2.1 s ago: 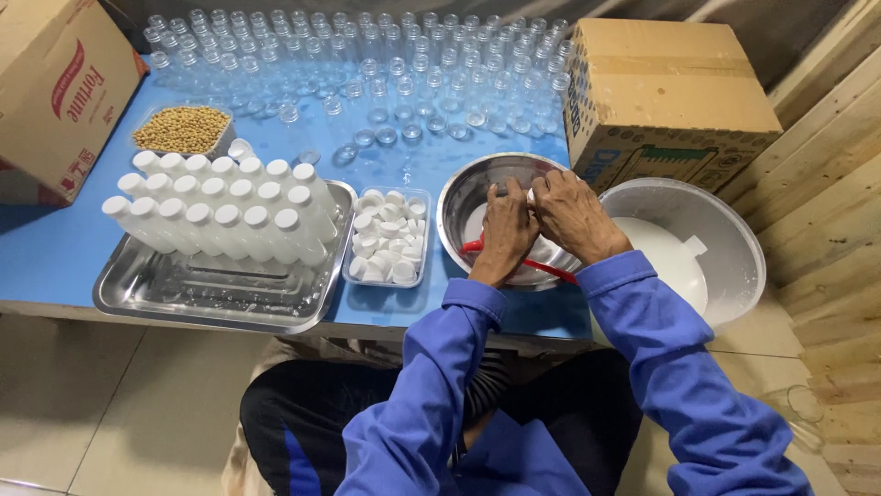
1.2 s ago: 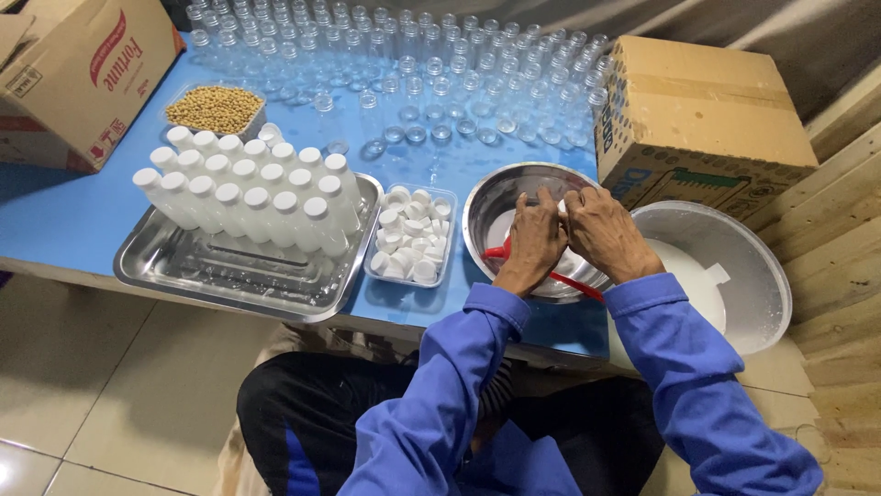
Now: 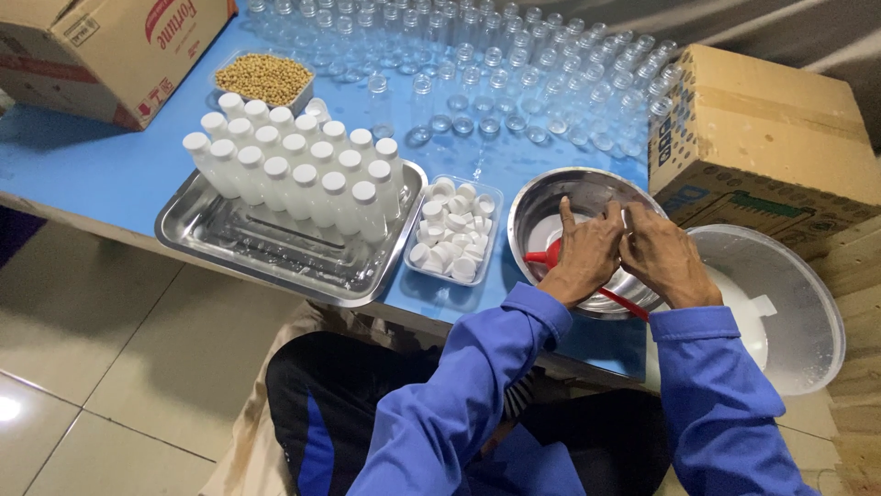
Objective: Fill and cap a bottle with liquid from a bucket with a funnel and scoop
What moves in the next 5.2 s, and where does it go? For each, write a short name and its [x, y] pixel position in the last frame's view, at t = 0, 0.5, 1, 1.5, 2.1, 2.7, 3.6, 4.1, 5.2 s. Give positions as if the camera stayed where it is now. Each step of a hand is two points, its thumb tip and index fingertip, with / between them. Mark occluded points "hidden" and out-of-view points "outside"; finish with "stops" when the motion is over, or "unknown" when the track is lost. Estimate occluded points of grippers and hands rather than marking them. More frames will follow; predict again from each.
white-capped filled bottle: [619, 237] [630, 225] [312, 214] [200, 210] [194, 192] [192, 188] [192, 186] [212, 164] [212, 164]
left hand: [620, 244]/[613, 219] [604, 233]/[616, 196] [324, 213]/[312, 198] [212, 201]/[175, 188] [211, 194]/[179, 182] [206, 213]/[178, 197] [216, 212]/[180, 194] [246, 224]/[235, 213] [408, 116]/[404, 105]
right hand: [617, 234]/[626, 221] [626, 222]/[635, 204] [320, 224]/[300, 175] [231, 257]/[221, 228] [230, 242]/[222, 226] [236, 241]/[218, 215] [247, 243]/[237, 225] [262, 263]/[265, 250] [449, 110]/[449, 88]

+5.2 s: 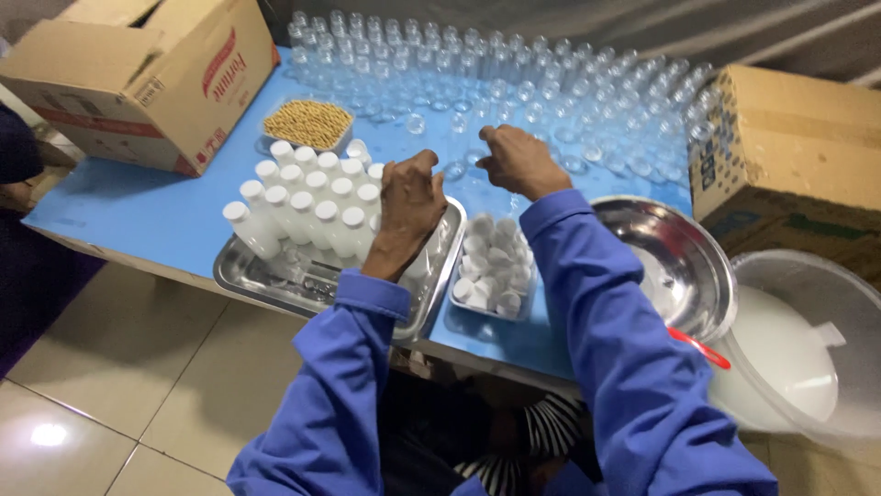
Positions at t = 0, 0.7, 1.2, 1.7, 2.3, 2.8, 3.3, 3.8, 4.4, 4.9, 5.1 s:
clear plastic bottle: [457, 146] [464, 147] [590, 168] [682, 267] [698, 272] [696, 289] stops
red funnel: [589, 301] [589, 301] [589, 301] [589, 301] [606, 293] [608, 290] [611, 255] [715, 230] [718, 251] [699, 250] [701, 250]
red ladle: [692, 344] [692, 344] [692, 344] [692, 344] [692, 344] [666, 312] [704, 278] [861, 289] [796, 374] [807, 351] [807, 368]
left hand: [441, 176]/[437, 165] [451, 168]/[457, 157] [518, 222]/[524, 214] [618, 264]/[608, 249] [617, 274]/[599, 266] [619, 281]/[593, 276] [614, 255]/[595, 265] [683, 227]/[666, 246] [695, 241]/[676, 264] [680, 247]/[664, 263] [679, 247]/[666, 263]
right hand: [482, 166]/[482, 143] [464, 146]/[461, 122] [591, 160]/[609, 138] [682, 265]/[682, 237] [674, 273]/[677, 237] [667, 327]/[688, 322] [726, 326]/[733, 326] [851, 344]/[850, 345] [812, 381]/[824, 385] [810, 362]/[808, 358] [793, 364]/[786, 371]

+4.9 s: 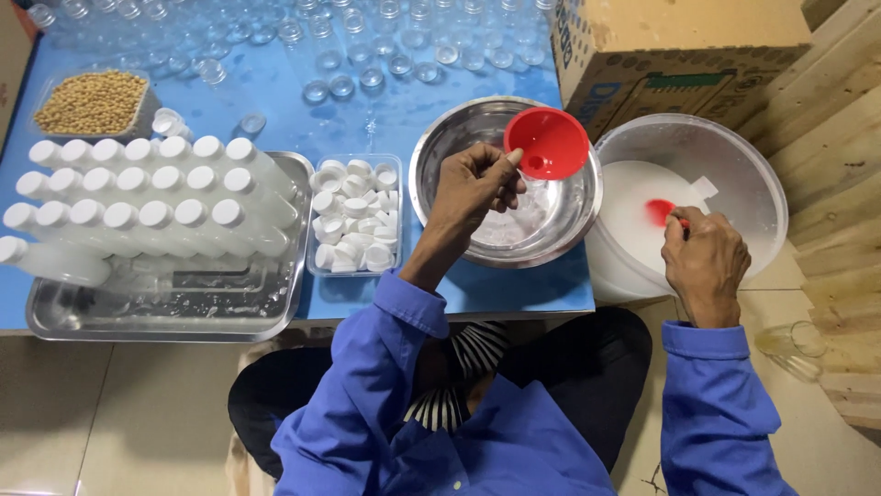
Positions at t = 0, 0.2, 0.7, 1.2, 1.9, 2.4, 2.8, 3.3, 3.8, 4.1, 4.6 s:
red ladle: [668, 215] [673, 229] [665, 225] [649, 210] [654, 221] [652, 228] [649, 242] [643, 234] [636, 226] [652, 200] [649, 208]
right hand: [678, 221]/[678, 217] [666, 226]/[664, 234] [665, 223]/[663, 225] [665, 220]/[655, 214] [657, 224]/[652, 225] [662, 227]/[651, 225] [651, 250]/[642, 260] [670, 242]/[666, 251] [650, 230]/[633, 223] [677, 210]/[667, 204] [681, 212]/[669, 215]

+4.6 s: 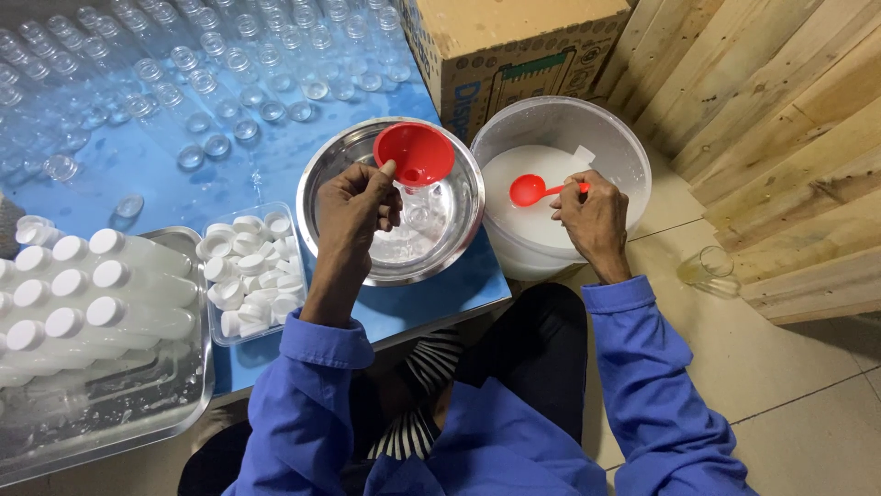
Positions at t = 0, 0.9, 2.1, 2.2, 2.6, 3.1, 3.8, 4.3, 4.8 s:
red ladle: [549, 190] [568, 155] [451, 164] [487, 145] [544, 186] [538, 192] [559, 168] [481, 142] [510, 141]
right hand: [568, 189]/[561, 194] [628, 146]/[605, 151] [486, 187]/[474, 178] [537, 167]/[523, 157] [558, 180]/[557, 183] [565, 182]/[554, 183] [602, 155]/[588, 158] [534, 138]/[522, 144] [568, 157]/[549, 150]

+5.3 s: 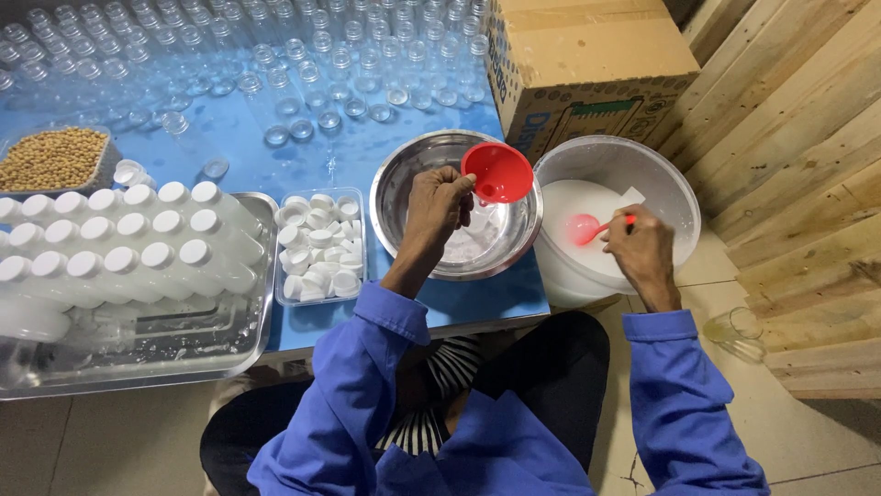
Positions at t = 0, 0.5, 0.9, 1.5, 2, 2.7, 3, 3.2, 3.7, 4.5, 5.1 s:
red funnel: [497, 172] [496, 173] [494, 170] [485, 172] [489, 168] [492, 169] [491, 171] [494, 172] [489, 175] [489, 177] [479, 179]
red ladle: [600, 227] [618, 203] [621, 168] [537, 167] [597, 200] [597, 194] [597, 194] [597, 198] [605, 196] [622, 173] [526, 189]
right hand: [616, 220]/[608, 222] [651, 206]/[639, 206] [686, 166]/[663, 175] [576, 206]/[564, 193] [613, 202]/[605, 198] [627, 194]/[616, 194] [627, 193]/[615, 194] [629, 192]/[617, 195] [645, 190]/[628, 196] [696, 152]/[664, 169] [550, 198]/[550, 200]

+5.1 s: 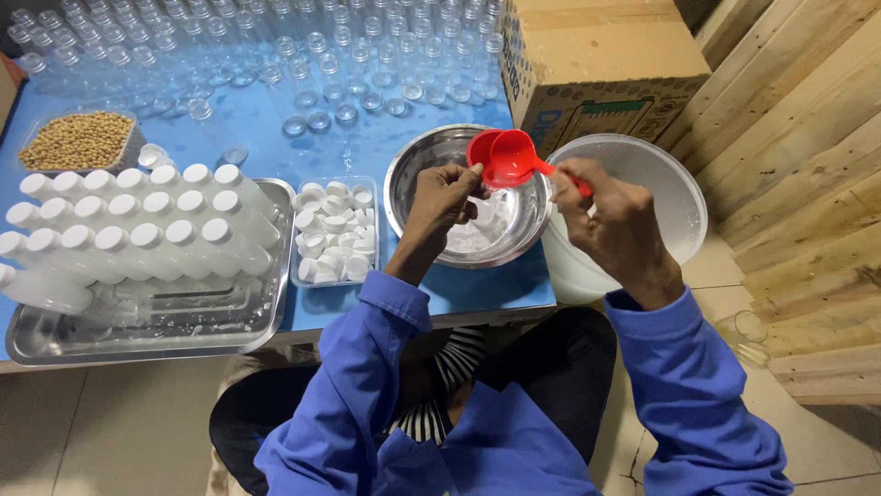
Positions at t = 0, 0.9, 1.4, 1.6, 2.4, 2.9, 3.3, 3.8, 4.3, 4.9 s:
red funnel: [491, 160] [508, 157] stops
red ladle: [538, 165] [606, 194] [595, 202] [602, 192] [632, 170] [546, 168] [617, 169] [597, 200] [612, 190] [638, 180]
right hand: [561, 174]/[562, 177] [644, 192]/[632, 192] [622, 194]/[610, 197] [638, 186]/[626, 191] [699, 157]/[672, 169] [560, 196]/[556, 190] [671, 178]/[651, 174] [620, 192]/[608, 194] [645, 188]/[633, 190] [692, 171]/[673, 178]

